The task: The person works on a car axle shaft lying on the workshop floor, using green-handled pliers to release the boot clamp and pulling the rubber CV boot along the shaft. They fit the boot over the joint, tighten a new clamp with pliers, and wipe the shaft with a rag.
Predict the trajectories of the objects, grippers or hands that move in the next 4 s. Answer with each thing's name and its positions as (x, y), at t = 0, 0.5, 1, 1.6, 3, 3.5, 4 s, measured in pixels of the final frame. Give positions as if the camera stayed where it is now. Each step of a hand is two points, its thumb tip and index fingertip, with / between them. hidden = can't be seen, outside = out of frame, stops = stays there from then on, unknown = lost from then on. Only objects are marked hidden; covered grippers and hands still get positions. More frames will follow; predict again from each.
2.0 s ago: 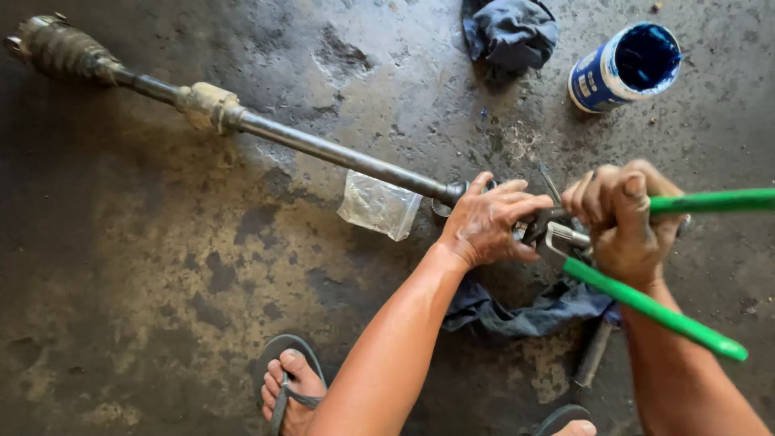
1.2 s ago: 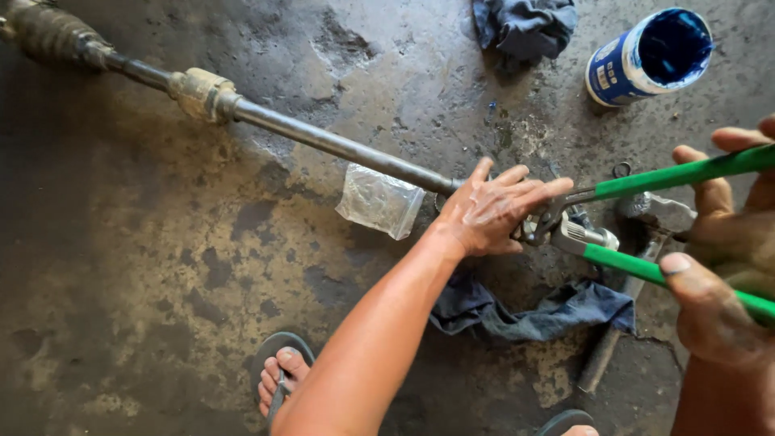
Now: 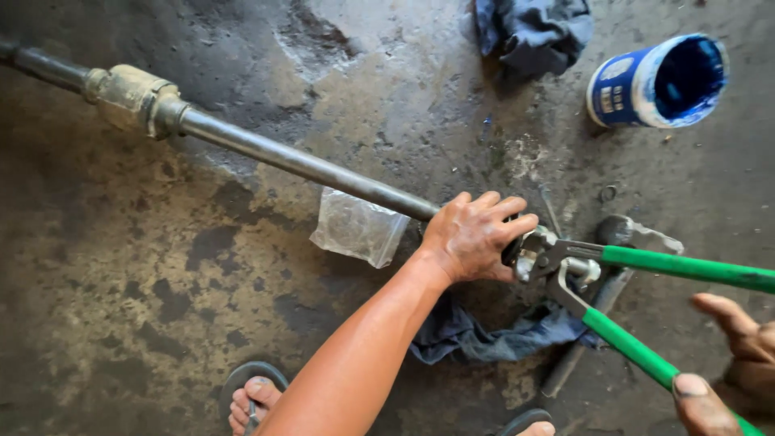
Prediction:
green-handled pliers: (630, 297) (622, 299) (629, 284) (609, 279) hidden hidden (642, 261)
axle shaft with CV boots: (297, 161) (296, 164) (296, 162) (291, 165) (293, 154) (302, 154) (310, 148)
left hand: (508, 265)/(523, 222) (514, 266)/(523, 226) (507, 262)/(519, 224) (505, 262)/(520, 222) (528, 256)/(540, 211) (526, 255)/(539, 208) (523, 255)/(546, 208)
right hand: (690, 393)/(745, 323) (681, 390)/(722, 312) (701, 365)/(712, 311) (667, 342)/(705, 242) unknown

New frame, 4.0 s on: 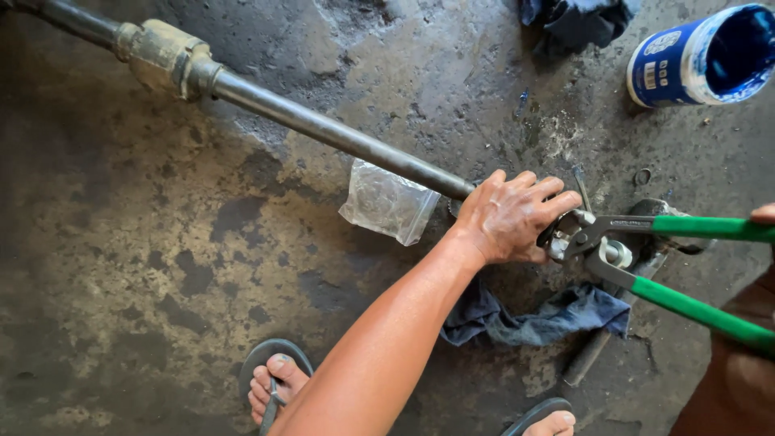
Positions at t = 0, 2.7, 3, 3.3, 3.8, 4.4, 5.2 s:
green-handled pliers: (666, 260) hidden hidden outside outside outside outside
axle shaft with CV boots: (325, 127) (348, 77) stops
left hand: (539, 248)/(567, 200) (709, 251)/(721, 220) (702, 233)/(713, 192) outside outside outside outside

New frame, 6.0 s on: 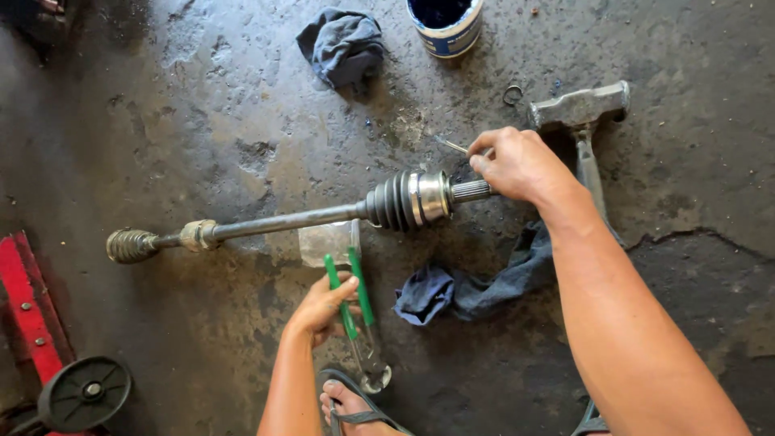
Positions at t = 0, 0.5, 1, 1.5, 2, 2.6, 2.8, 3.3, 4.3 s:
green-handled pliers: (356, 315) (303, 290) stops
axle shaft with CV boots: (312, 217) (305, 214) (310, 217) (300, 212) (296, 215) (289, 218) (288, 218) (293, 222) (262, 196)
steel sledge hammer: (586, 157) (586, 157) (586, 157) (533, 162) (318, 192) (340, 209) (370, 202) (596, 110) (593, 116)
long dark blue rag: (487, 292) (487, 292) (487, 292) (518, 250) (462, 248) stops
left hand: (356, 280)/(349, 276) (399, 218)/(388, 175) (412, 240)/(397, 177) (417, 231)/(388, 173) (421, 225)/(387, 177) (420, 225)/(385, 178) (418, 227)/(383, 178) (422, 239)/(393, 182) (353, 143)/(365, 146)
right hand: (474, 166)/(469, 161) (480, 188)/(469, 187) (566, 147)/(589, 122) (557, 132)/(559, 130) (476, 197)/(437, 119) (465, 234)/(414, 193) (482, 220)/(426, 178) (625, 139)/(611, 93) (454, 208)/(445, 192)

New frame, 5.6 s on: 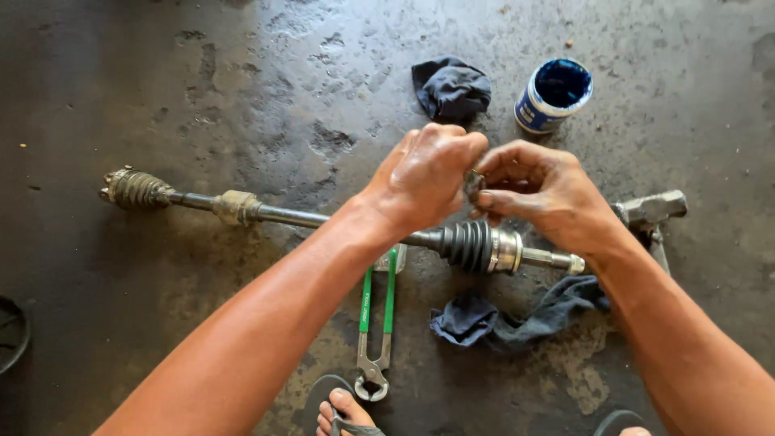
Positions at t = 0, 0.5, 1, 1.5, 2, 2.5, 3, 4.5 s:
small metal boot clamp: (475, 190) (495, 199) (490, 217) (510, 208) (503, 221) (462, 203) (409, 208) (419, 263)
left hand: (447, 170)/(460, 168) (483, 188)/(485, 185) (474, 198)/(491, 199) (490, 185)/(505, 195) (517, 186)/(530, 198) (449, 206)/(444, 207) (390, 200)/(391, 201) (410, 262)/(415, 272)
right hand: (486, 199)/(485, 169) (519, 200)/(512, 186) (520, 225)/(511, 202) (523, 215)/(524, 185) (526, 232)/(527, 216) (489, 210)/(480, 212) (435, 238)/(435, 228) (435, 239)/(431, 234)

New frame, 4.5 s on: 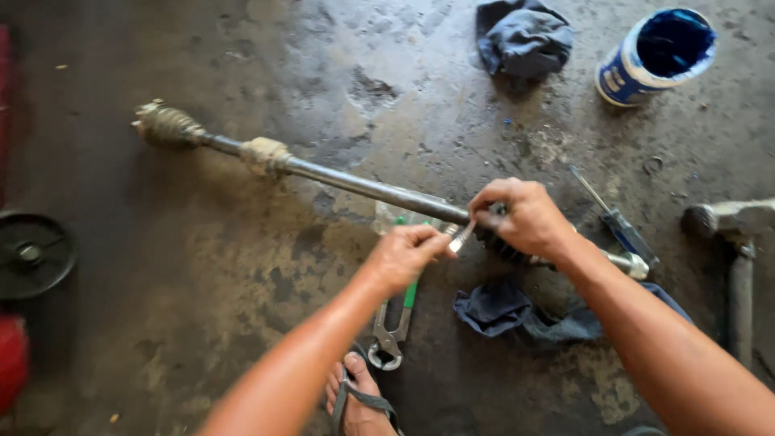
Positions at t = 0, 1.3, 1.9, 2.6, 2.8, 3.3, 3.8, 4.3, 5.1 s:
left hand: (447, 242)/(451, 252) (460, 215)/(450, 230) (477, 248)/(475, 253) (469, 238)/(467, 241) (467, 234)/(463, 233) (462, 258)/(458, 254) (465, 259)/(458, 254) (467, 256)/(458, 253) (457, 253)/(450, 255)
right hand: (481, 220)/(478, 214) (491, 227)/(465, 228) (482, 217)/(473, 222) (476, 232)/(469, 228) (476, 232)/(472, 230) (476, 228)/(474, 230) (473, 229)/(470, 222) (465, 247)/(461, 235) (470, 236)/(462, 230)

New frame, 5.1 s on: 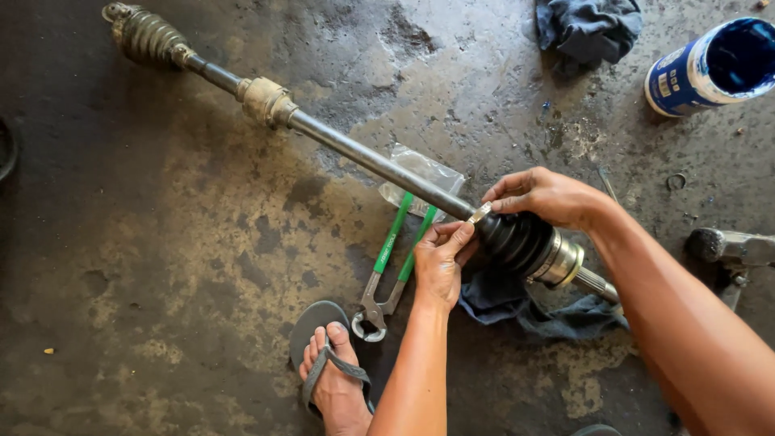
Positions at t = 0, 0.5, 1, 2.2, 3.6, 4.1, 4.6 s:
axle shaft with CV boots: (375, 162) (375, 162) (375, 162) (369, 181) (375, 183) stops
small metal boot clamp: (480, 213) (482, 215) (485, 216) (497, 242) (496, 238) (486, 246) (501, 235)
left hand: (474, 225)/(464, 225) (479, 231)/(468, 233) (482, 226)/(465, 233) (497, 241)/(492, 233) (498, 243)/(499, 234) (496, 251)/(499, 237) (493, 243)/(499, 230)
right hand: (496, 211)/(487, 203) (488, 223)/(480, 200) (491, 225)/(488, 210) (493, 261)/(503, 234) (484, 248)/(489, 245) (472, 252)/(487, 246) (486, 251)/(491, 248)

